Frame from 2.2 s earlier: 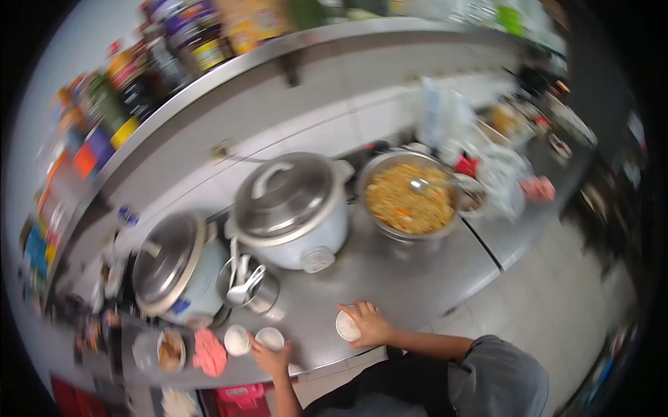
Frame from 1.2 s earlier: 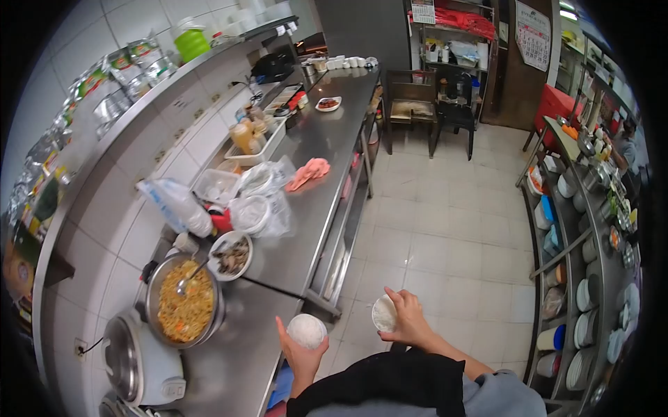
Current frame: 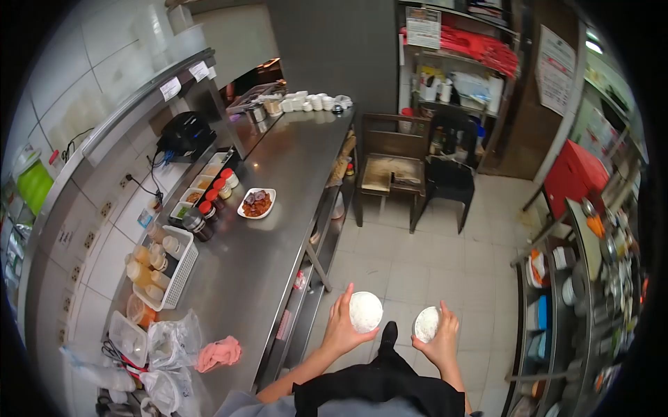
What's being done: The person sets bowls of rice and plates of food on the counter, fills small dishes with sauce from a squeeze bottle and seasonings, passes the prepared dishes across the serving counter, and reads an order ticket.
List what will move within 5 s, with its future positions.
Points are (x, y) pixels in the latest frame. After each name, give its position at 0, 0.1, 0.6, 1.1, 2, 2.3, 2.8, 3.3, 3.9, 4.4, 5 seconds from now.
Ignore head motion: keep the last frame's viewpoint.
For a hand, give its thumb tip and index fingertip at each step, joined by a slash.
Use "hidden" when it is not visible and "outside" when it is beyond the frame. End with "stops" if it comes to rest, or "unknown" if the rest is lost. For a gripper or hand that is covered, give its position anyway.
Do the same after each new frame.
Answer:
small white bowl of rice: (364, 312) (362, 295) (339, 239) (312, 175) (252, 175) stops
small white bowl of rice: (427, 324) (428, 294) (371, 217) (347, 167) (260, 174) (260, 160) stops
dull pink cloth: (219, 353) (219, 353) (219, 353) (219, 353) (219, 353) (219, 353) (219, 353) (217, 356) outside outside hidden
left hand: (376, 331)/(349, 286) (378, 309)/(344, 267) (356, 236)/(318, 216) (321, 173)/(298, 155) (265, 170)/(236, 157) (277, 164)/(257, 164) (391, 296)/(391, 303) (370, 380)/(379, 383) outside outside outside
right hand: (415, 340)/(444, 303) (422, 308)/(443, 268) (373, 217)/(368, 182) (342, 163)/(339, 137) (266, 165)/(249, 150) (265, 155)/(253, 136) (311, 266)/(306, 274) (241, 349)/(225, 348) outside outside unknown

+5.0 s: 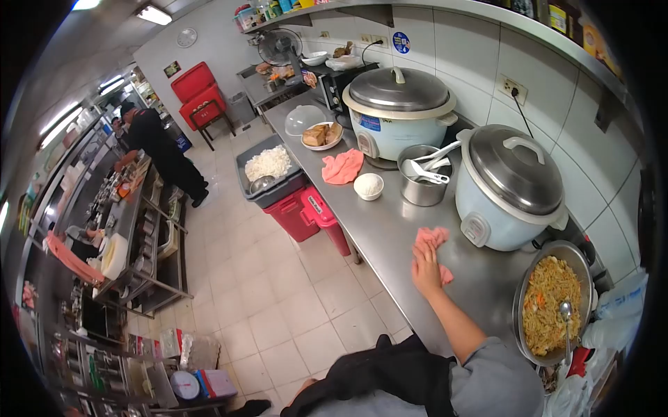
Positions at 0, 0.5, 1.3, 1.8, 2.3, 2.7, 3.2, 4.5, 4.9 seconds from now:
small white bowl of rice: (368, 187) (366, 184) (367, 193) (394, 275) (396, 402) outside outside hidden hidden
dull pink cloth: (433, 248) (411, 226) (411, 226) (416, 250) (440, 348) outside outside hidden hidden
bright pink cloth: (342, 167) (342, 167) (339, 170) (400, 220) (441, 309) (482, 390) outside hidden hidden
left hand: (326, 380)/(323, 385) (280, 241)/(282, 243) (347, 182)/(346, 174) (400, 241)/(417, 229) (433, 337)/(452, 330) (470, 411)/(487, 407) outside unknown
right hand: (413, 261)/(414, 248) (357, 198)/(372, 161) (351, 199)/(373, 167) (371, 270)/(418, 262) (374, 396)/outside outside unknown

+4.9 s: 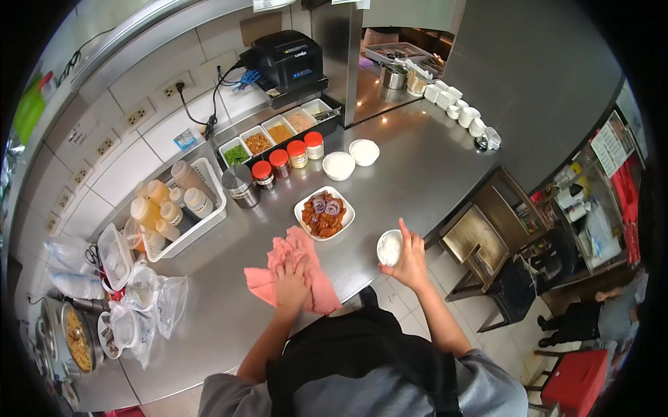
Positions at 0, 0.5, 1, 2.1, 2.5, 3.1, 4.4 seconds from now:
small white bowl of rice: (391, 248) (377, 173) stops
dull pink cloth: (313, 273) (315, 259) (296, 253) (298, 239) (289, 254) (303, 251) (293, 248)
bright pink cloth: (273, 271) (274, 279) (252, 289) stops
left hand: (307, 273)/(305, 256) (301, 283)/(294, 272) (259, 258)/(253, 251) (277, 235)/(283, 227) (236, 254)/(234, 248) (291, 233)/(287, 232) (308, 250)/(313, 243)
right hand: (384, 268)/(405, 220) (379, 188)/(380, 147) (348, 212)/(343, 212) (351, 205)/(339, 203) (351, 222)/(340, 216) stops

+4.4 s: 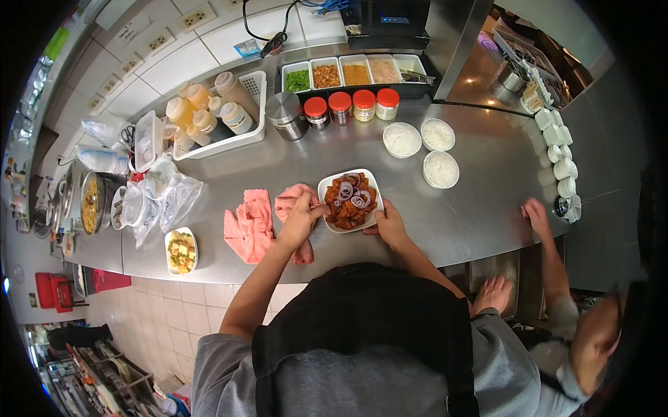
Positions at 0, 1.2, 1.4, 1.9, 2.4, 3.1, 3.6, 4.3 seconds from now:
dull pink cloth: (295, 214) (295, 215) (296, 217) (295, 221) (301, 228) (351, 241) (365, 233) (359, 242)
white square plate of meat with onion rings: (350, 200) (345, 201) (345, 201) (345, 201) (341, 183) (341, 183) (341, 183) (330, 208)
left hand: (319, 216)/(327, 213) (313, 208)/(311, 204) (308, 225)/(310, 221) (310, 188)/(310, 184) (294, 197)/(290, 196) (319, 208)/(318, 206) (321, 203)/(324, 202) (314, 228)/(318, 220)
right hand: (376, 211)/(371, 200) (376, 207)/(372, 197) (376, 207)/(372, 197) (376, 207)/(370, 197) (382, 189)/(379, 186) (415, 210)/(410, 211) (386, 188)/(380, 187) (357, 187)/(358, 185)

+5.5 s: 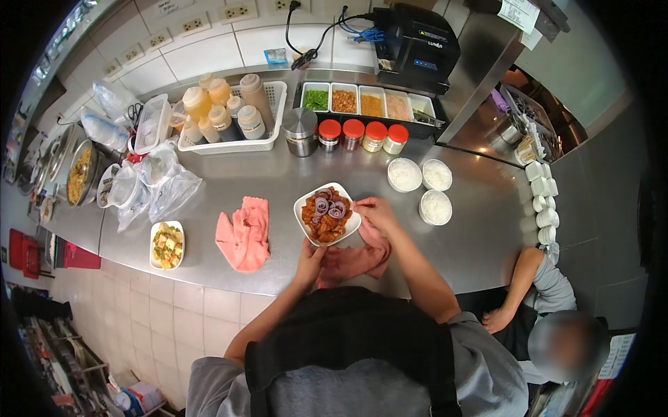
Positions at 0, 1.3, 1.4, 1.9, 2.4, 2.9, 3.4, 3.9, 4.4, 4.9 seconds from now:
dull pink cloth: (360, 257) (359, 248) (359, 249) (348, 255) (359, 255) (362, 255) (358, 245) (338, 263) (358, 254) (363, 249)
white square plate of meat with onion rings: (327, 214) (326, 215) (327, 215) (325, 214) (320, 206) (317, 202) (318, 218) (347, 220) (336, 194) (335, 192)
left hand: (324, 243)/(321, 233) (322, 242)/(321, 234) (323, 243)/(321, 236) (322, 241)/(315, 231) (297, 228)/(293, 225) (315, 227)/(307, 215) (307, 242)/(301, 229) (320, 236)/(319, 219) (319, 211)/(312, 202) (369, 281)/(388, 264)
right hand: (354, 206)/(356, 207) (349, 178)/(352, 180) (347, 184)/(349, 185) (356, 226)/(357, 223) (397, 220)/(394, 225) (397, 234)/(397, 232) (370, 219)/(372, 223) (361, 213)/(345, 210) (438, 122)/(444, 114) (434, 115)/(440, 106)

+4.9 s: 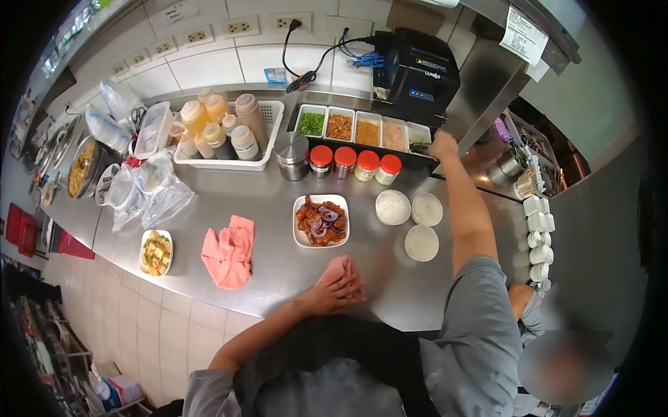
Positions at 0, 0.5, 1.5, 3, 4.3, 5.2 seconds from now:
dull pink cloth: (342, 279) (296, 277) (286, 275) (287, 277) (280, 285) (280, 285)
white square plate of tofu: (157, 253) (157, 253) (157, 253) (157, 253) (156, 252) (194, 256)
small metal tongs: (424, 147) (451, 196) (346, 239) (329, 216) (339, 219) (274, 276)
left hand: (345, 312)/(365, 298) (303, 305)/(317, 288) (295, 299)/(307, 285) (299, 296)/(308, 286) (164, 273)/(168, 270) (190, 281)/(192, 273)
right hand: (430, 147)/(438, 137) (452, 217)/(444, 209) (363, 244)/(364, 236) (343, 222)/(345, 211) (350, 230)/(358, 219) (286, 288)/(284, 267)

